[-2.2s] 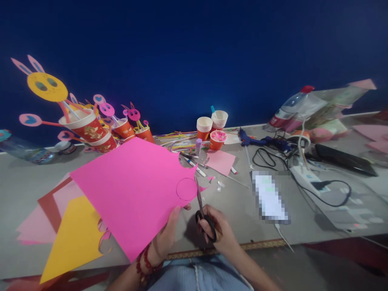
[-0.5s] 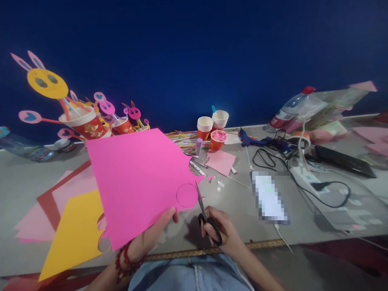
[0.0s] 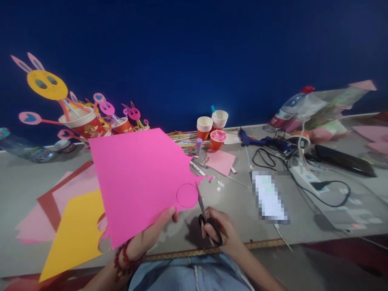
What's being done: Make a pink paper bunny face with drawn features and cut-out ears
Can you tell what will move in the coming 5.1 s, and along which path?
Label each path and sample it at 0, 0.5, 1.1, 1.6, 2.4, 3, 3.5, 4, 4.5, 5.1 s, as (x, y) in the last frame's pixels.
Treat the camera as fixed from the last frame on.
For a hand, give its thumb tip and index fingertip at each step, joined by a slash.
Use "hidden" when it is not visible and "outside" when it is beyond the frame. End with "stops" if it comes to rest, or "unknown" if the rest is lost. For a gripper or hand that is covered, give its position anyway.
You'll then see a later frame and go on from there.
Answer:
bright pink paper sheet: (139, 181) (147, 176) (151, 174) (153, 171) (155, 169) (161, 166) (163, 166) (168, 163) (172, 163) (180, 161)
black-handled scissors: (204, 217) (206, 217) (207, 216) (209, 217) (208, 219) (208, 221) (209, 222) stops
left hand: (172, 206)/(173, 221) (173, 207)/(172, 220) (170, 206)/(172, 220) (172, 205)/(169, 220) (169, 206)/(168, 221) (167, 203)/(166, 220) (168, 204)/(164, 221) (167, 203)/(161, 220) (168, 203)/(160, 219) (169, 198)/(157, 214)
right hand: (205, 224)/(207, 231) (206, 225)/(210, 229) (209, 225)/(211, 233) (210, 228)/(212, 232) (210, 230)/(211, 235) (208, 230)/(213, 232) (208, 232)/(214, 233) (208, 235)/(216, 233) stops

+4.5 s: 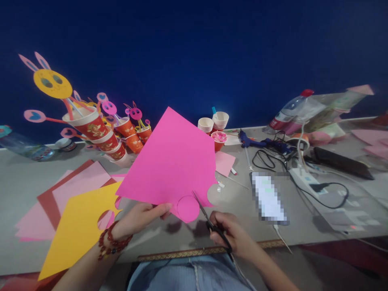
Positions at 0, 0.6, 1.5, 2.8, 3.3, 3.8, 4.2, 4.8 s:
bright pink paper sheet: (173, 163) (181, 161) (191, 162) (201, 169) (208, 172) (210, 173) (210, 173) (213, 175)
left hand: (169, 202)/(161, 218) (170, 197)/(158, 213) (173, 196)/(159, 208) (177, 194)/(171, 199) (180, 186)/(180, 189) (183, 188)/(183, 189) stops

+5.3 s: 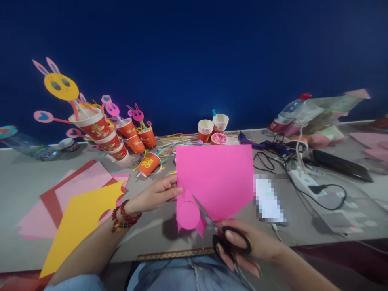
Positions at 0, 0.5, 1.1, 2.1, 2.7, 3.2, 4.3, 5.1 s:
bright pink paper sheet: (215, 179) (214, 176) (220, 177) (216, 181) (215, 180) (216, 179) (222, 185) (222, 191)
black-handled scissors: (218, 231) (214, 228) (215, 229) (214, 230) (214, 223) (208, 221) (211, 221) (212, 222)
left hand: (185, 189)/(186, 192) (184, 189)/(187, 191) (185, 190)/(188, 193) (189, 188)/(196, 187) (187, 177)/(193, 177) (189, 191)/(187, 199) (191, 194)/(184, 203) (193, 196)/(183, 205)
right hand: (222, 229)/(226, 260) (215, 236)/(219, 241) (214, 235)/(221, 239) (214, 236)/(221, 239) (209, 231)/(221, 234) (207, 230)/(212, 232) (208, 230)/(215, 233) (211, 231)/(218, 232)

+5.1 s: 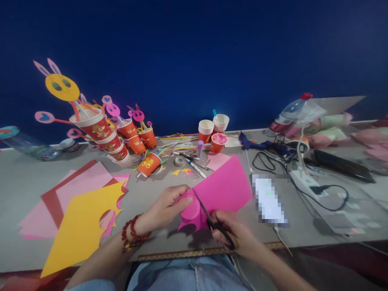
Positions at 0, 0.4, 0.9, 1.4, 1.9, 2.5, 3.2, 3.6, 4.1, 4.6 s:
bright pink paper sheet: (222, 192) (220, 194) (217, 196) (219, 204) (218, 206) (215, 209) (208, 216) (209, 216) (207, 219) (208, 216)
left hand: (193, 196)/(184, 206) (193, 197)/(184, 205) (194, 197)/(186, 204) (194, 197)/(187, 205) (195, 195)/(189, 203) (194, 197)/(190, 206) (192, 197)/(186, 204) (194, 200)/(189, 207) (195, 199)/(190, 205) (196, 197)/(193, 199)

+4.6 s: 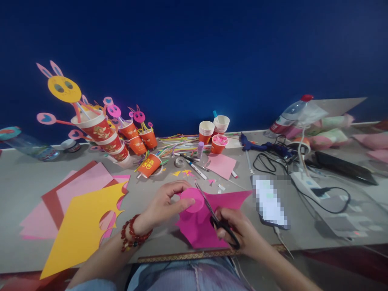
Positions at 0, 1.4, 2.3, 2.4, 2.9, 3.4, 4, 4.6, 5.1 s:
left hand: (196, 199)/(194, 201) (196, 199)/(187, 208) stops

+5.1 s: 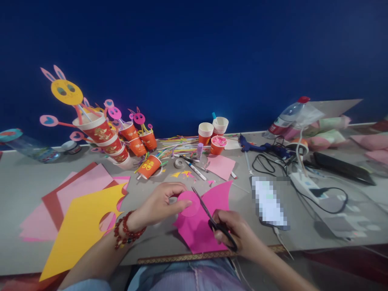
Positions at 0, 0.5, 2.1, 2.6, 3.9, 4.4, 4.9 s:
bright pink paper sheet: (203, 218) (145, 214) stops
black-handled scissors: (215, 223) (214, 221) (210, 204) (214, 206) (223, 208) stops
right hand: (213, 234)/(222, 231) (210, 230)/(222, 228) (214, 209)/(220, 206) (222, 212)/(224, 207) (186, 211)/(182, 195) (191, 209)/(193, 205) (190, 198)/(183, 199)

